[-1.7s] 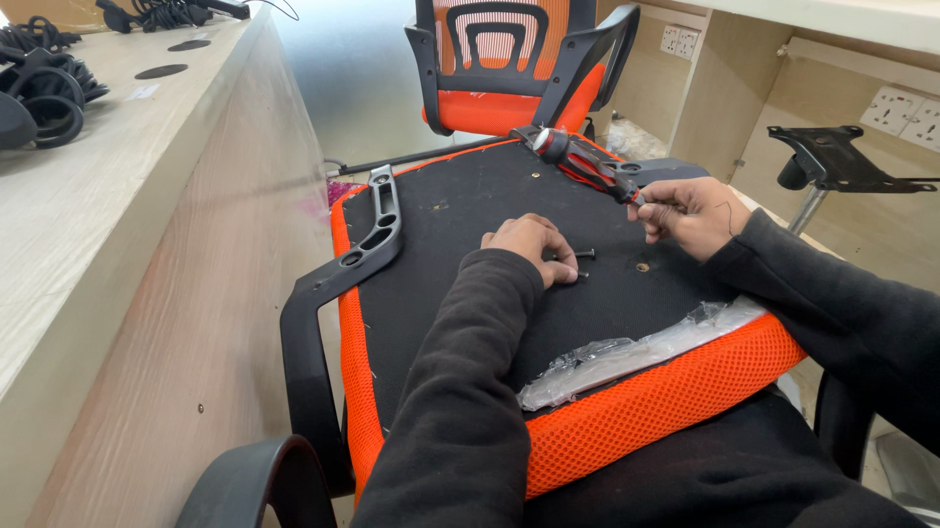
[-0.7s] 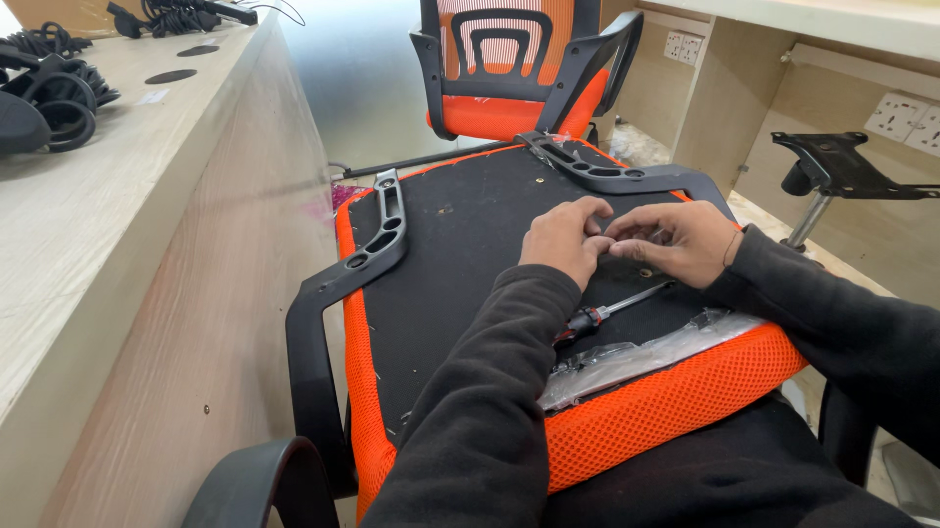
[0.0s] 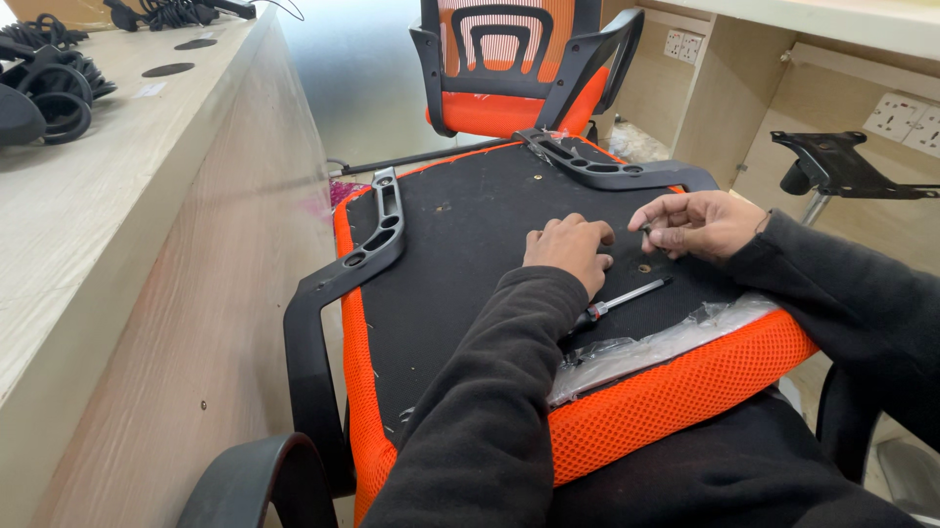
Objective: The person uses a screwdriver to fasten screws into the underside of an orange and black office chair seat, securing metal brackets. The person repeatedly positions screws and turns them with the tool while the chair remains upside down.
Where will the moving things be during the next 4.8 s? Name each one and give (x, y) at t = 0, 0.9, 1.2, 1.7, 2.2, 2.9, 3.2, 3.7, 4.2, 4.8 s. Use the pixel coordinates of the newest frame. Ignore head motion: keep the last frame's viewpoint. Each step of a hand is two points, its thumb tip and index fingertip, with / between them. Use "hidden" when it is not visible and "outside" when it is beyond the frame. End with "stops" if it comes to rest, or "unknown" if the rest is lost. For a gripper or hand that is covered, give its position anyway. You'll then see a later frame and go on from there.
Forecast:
black screw: (646, 233) (646, 253) stops
left hand: (608, 264)/(610, 243) (625, 269)/(629, 260) (626, 268)/(626, 261) (627, 265)/(625, 258) stops
right hand: (658, 238)/(635, 227) (643, 268)/(646, 257) (639, 270)/(650, 265) (641, 274)/(648, 264) (645, 277)/(636, 260) (646, 280)/(640, 267) (644, 278)/(634, 260) (641, 275)/(646, 271) (644, 279)/(630, 257) (645, 273)/(653, 255)

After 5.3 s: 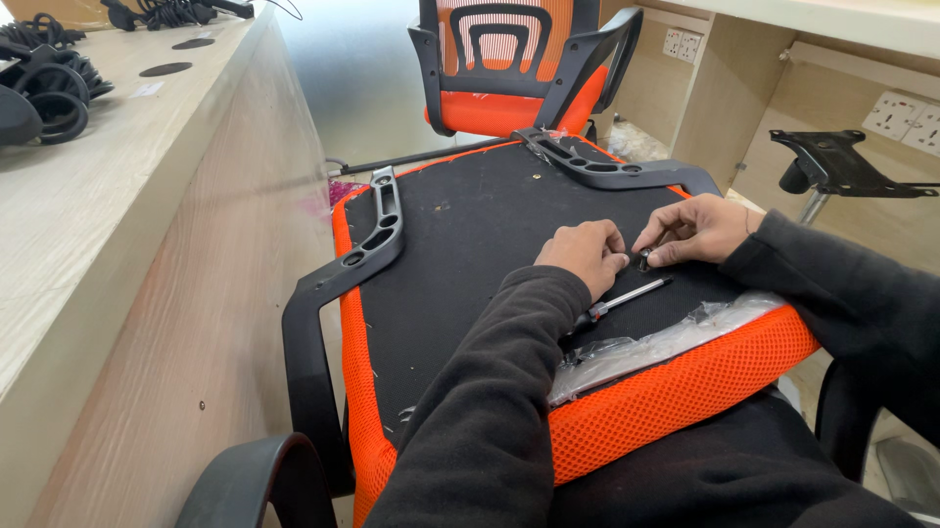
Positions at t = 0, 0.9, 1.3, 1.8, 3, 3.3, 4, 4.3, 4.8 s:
red and black screwdriver: (596, 309) (596, 309) (596, 309) (596, 309) (607, 266) (655, 130) (671, 132) (663, 133) (658, 140)
left hand: (624, 263)/(619, 256) (623, 261)/(618, 254) (623, 260)/(617, 245) (621, 257)/(611, 228) (581, 132)/(577, 132) (611, 170)/(600, 180) (624, 235)/(628, 224) (625, 240)/(627, 229) (648, 248)/(640, 236)
right hand: (652, 262)/(640, 252) (648, 262)/(648, 251) (650, 264)/(638, 249) (648, 264)/(646, 255) (648, 260)/(628, 260) (671, 189)/(659, 183) (657, 194)/(649, 185) (654, 198)/(645, 186) (647, 204)/(658, 195)

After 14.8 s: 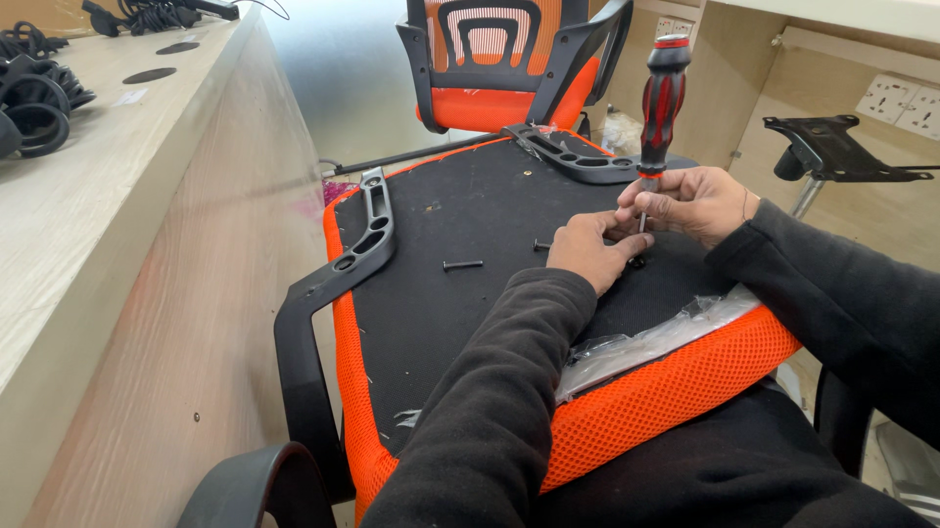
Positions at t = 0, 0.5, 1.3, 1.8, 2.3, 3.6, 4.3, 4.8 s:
red and black screwdriver: (654, 151) (649, 152) (643, 153) (640, 155) (704, 114) (516, 231) (505, 250) (505, 250)
black screw: (463, 264) (463, 264) (463, 264) (463, 264) (463, 264) (451, 198) (463, 197) (442, 191)
left hand: (649, 241)/(638, 227) (649, 241)/(636, 230) (648, 246)/(640, 234) (648, 246)/(643, 236) (597, 222)/(612, 219) (450, 199)/(458, 194) (451, 192)/(449, 185) (439, 193)/(438, 187)
right hand: (648, 200)/(632, 200) (645, 206)/(635, 204) (655, 173)/(630, 167) (653, 172)/(623, 170) (711, 116)/(687, 118) (531, 242)/(519, 223) (495, 189)/(486, 188) (457, 187)/(454, 195)

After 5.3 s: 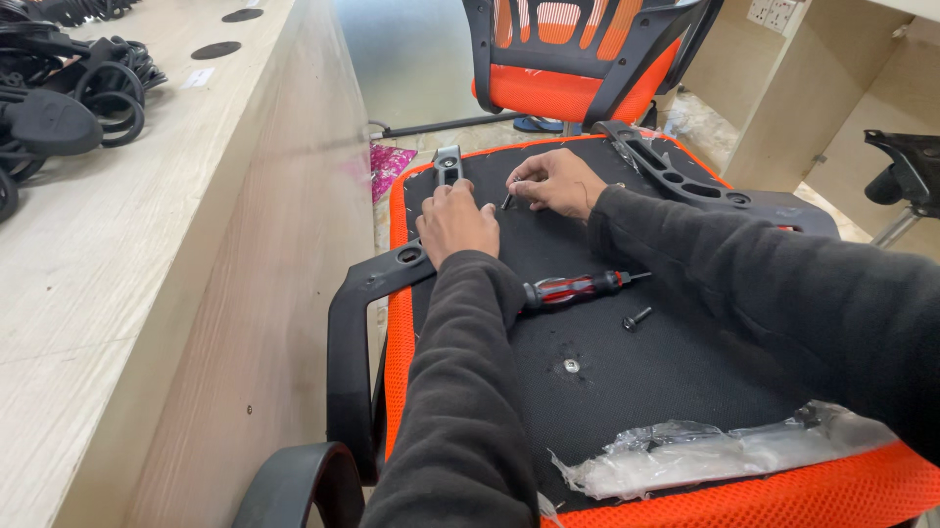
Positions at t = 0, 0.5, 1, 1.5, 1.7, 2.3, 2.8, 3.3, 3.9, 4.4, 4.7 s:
black screw: (508, 198) (506, 190) (503, 180) (506, 179) (505, 181) stops
left hand: (487, 207)/(464, 186) (486, 233)/(469, 203) (484, 226)/(475, 203) (488, 227)/(474, 199) (489, 227)/(474, 197) (489, 229)/(476, 198) (488, 229)/(476, 198) (489, 230)/(476, 200) (489, 227)/(477, 199) (486, 225)/(476, 198) (481, 220)/(478, 185)
right hand: (511, 187)/(508, 186) (506, 191)/(508, 185) (500, 196)/(509, 191) (499, 197)/(522, 194) (495, 202)/(506, 193) (501, 202)/(502, 197) (495, 204)/(503, 180) (500, 202)/(526, 197) (497, 204)/(523, 192) (497, 204)/(526, 192) (516, 199)/(524, 177)

